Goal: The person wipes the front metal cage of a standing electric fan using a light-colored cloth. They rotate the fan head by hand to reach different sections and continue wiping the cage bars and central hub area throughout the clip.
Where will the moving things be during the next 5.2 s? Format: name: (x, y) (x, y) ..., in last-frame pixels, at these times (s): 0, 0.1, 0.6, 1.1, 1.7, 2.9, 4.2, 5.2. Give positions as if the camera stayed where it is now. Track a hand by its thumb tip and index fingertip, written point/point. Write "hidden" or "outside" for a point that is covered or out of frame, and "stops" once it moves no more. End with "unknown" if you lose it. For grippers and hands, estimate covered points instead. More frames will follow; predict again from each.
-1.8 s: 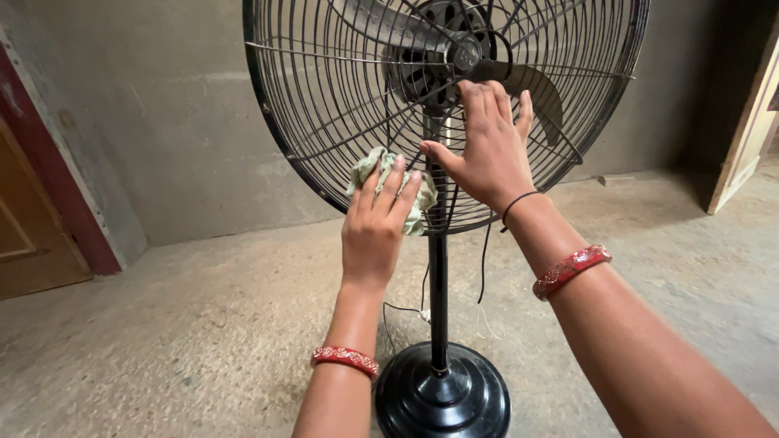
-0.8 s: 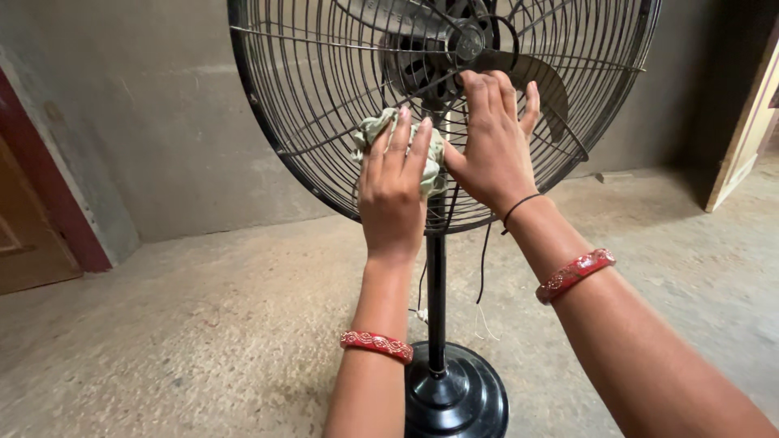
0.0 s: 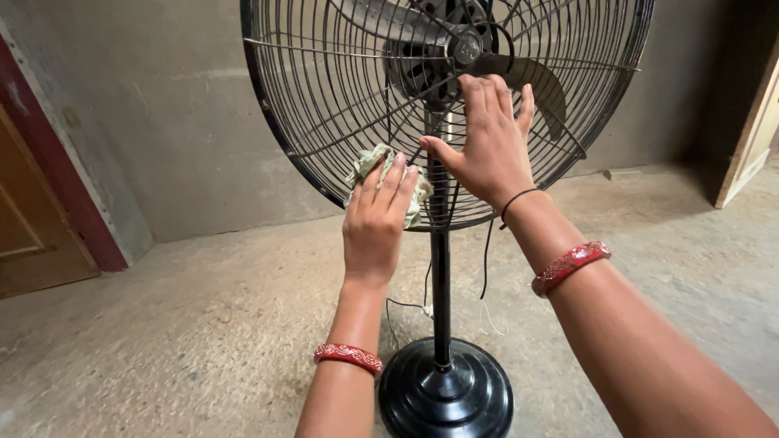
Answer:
pale green cloth: (389, 184) (382, 189) (386, 169) (389, 171) (385, 180) (400, 164) (344, 145) (340, 148)
left hand: (401, 197)/(411, 167) (397, 203)/(407, 174) (403, 182)/(406, 146) (400, 182)/(412, 149) (395, 189)/(408, 159) (416, 172)/(418, 139) (354, 154)/(349, 116) (350, 166)/(361, 133)
right hand: (421, 141)/(465, 79) (420, 141)/(465, 79) (424, 141)/(467, 81) (425, 143)/(467, 81) (420, 142)/(468, 82) (436, 144)/(471, 82) (420, 153)/(464, 105) (419, 154)/(465, 100)

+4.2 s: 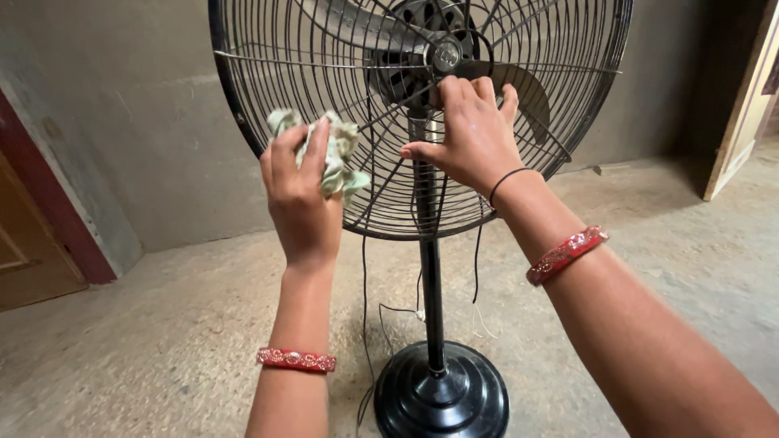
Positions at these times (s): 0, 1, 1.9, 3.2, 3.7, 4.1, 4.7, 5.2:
pale green cloth: (321, 150) (318, 152) (354, 129) (372, 96) (376, 88) (371, 108) (360, 122) (323, 153)
left hand: (333, 159)/(324, 120) (329, 170)/(338, 137) (376, 145)/(384, 116) (414, 134)/(398, 97) (393, 84)/(370, 30) (404, 116)/(404, 96) (382, 145)/(394, 125) (333, 168)/(347, 151)

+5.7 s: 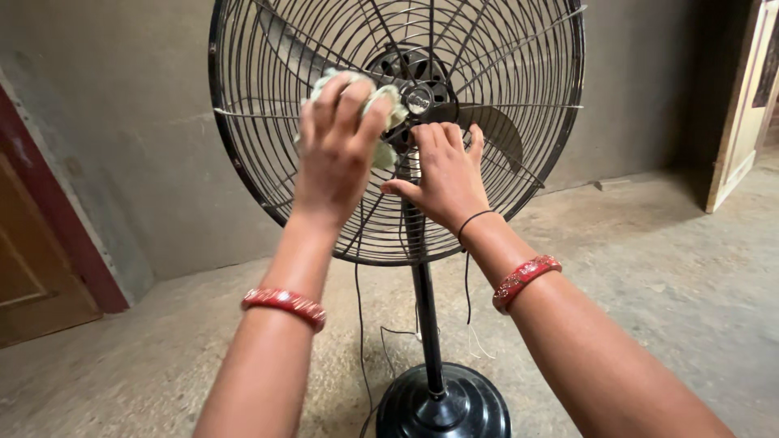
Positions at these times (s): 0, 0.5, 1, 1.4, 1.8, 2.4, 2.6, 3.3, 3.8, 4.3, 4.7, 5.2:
pale green cloth: (355, 112) (346, 115) (312, 118) (260, 118) (282, 120) (356, 112) (349, 115) (301, 125) (356, 144) (440, 81) (432, 75) (366, 22)
left hand: (374, 126)/(382, 101) (362, 128)/(371, 102) (329, 130)/(332, 109) (264, 127)/(264, 103) (292, 125)/(298, 102) (384, 127)/(391, 100) (369, 133)/(378, 110) (312, 140)/(322, 116) (350, 150)/(356, 112) (421, 121)/(403, 102) (435, 157)/(417, 106) (438, 174)/(409, 131)
right hand: (382, 188)/(416, 134) (382, 190)/(414, 136) (383, 189)/(414, 136) (384, 186)/(415, 134) (385, 185)/(416, 135) (391, 189)/(418, 137) (388, 190)/(417, 135) (389, 190)/(418, 139) (390, 205)/(413, 125) (421, 125)/(449, 43) (442, 108)/(415, 40) (387, 41)/outside

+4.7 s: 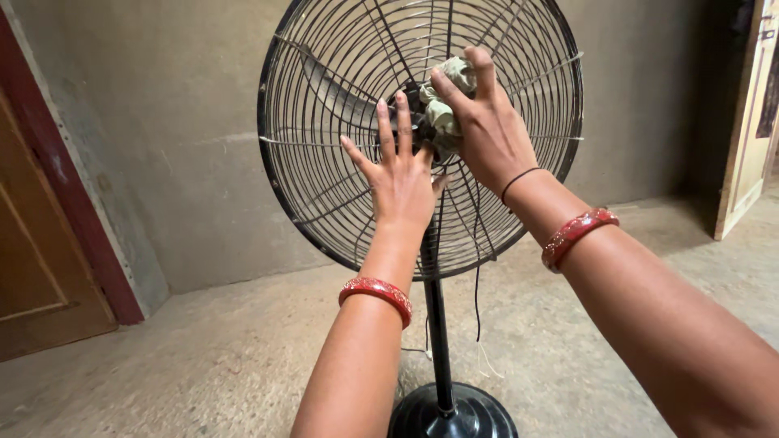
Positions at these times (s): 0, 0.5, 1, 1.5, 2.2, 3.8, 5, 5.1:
pale green cloth: (448, 102) (388, 55) (393, 75) (422, 81) (445, 54) hidden (501, 49) (510, 44)
left hand: (448, 177)/(432, 130) (450, 194)/(423, 153) (447, 190)/(430, 131) (443, 175)/(433, 137) (450, 195)/(435, 147) (442, 162)/(439, 143) (439, 166)/(437, 155) (437, 169)/(437, 156)
right hand: (456, 132)/(434, 71) (407, 71)/(383, 29) (411, 91)/(407, 67) (425, 114)/(433, 74) (445, 81)/(465, 52) unknown

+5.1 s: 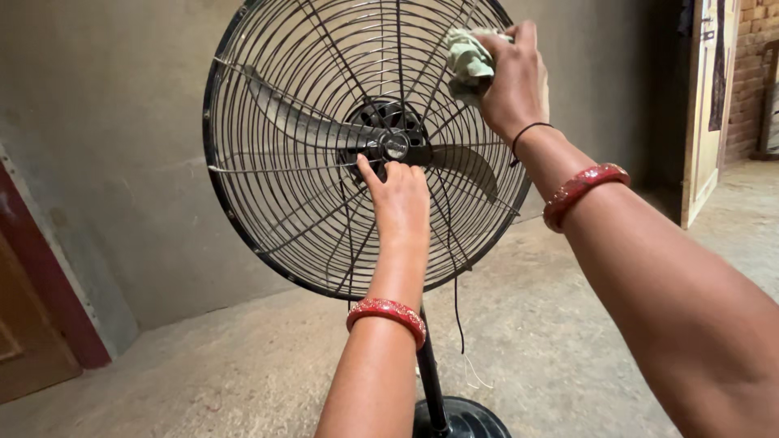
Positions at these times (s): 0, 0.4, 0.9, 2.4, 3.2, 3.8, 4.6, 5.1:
pale green cloth: (472, 63) (457, 90) (440, 133) (447, 128) (502, 100) (473, 142) (459, 145) (488, 151)
right hand: (453, 92)/(467, 44) (456, 117)/(449, 75) (448, 150)/(432, 117) (458, 151)/(445, 114) (515, 121)/(514, 92) (486, 166)/(464, 131) (449, 168)/(455, 131) (487, 169)/(488, 132)

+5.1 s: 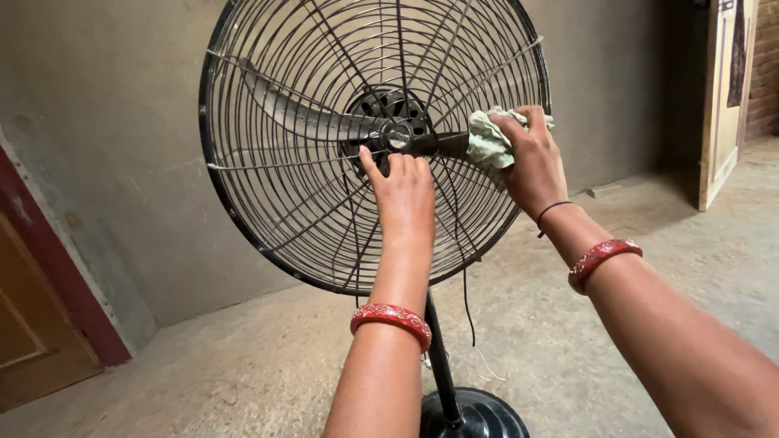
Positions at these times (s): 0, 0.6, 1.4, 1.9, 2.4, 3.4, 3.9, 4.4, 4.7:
pale green cloth: (494, 140) (521, 128) (479, 170) (503, 184) (445, 158) (516, 200) (467, 197) (459, 211) (462, 232)
right hand: (494, 158)/(493, 121) (509, 146)/(534, 111) (478, 186)/(480, 163) (501, 196)/(508, 172) (435, 184)/(441, 148) (508, 223)/(514, 191) (456, 219)/(464, 181) (444, 226)/(447, 201) (458, 243)/(457, 223)

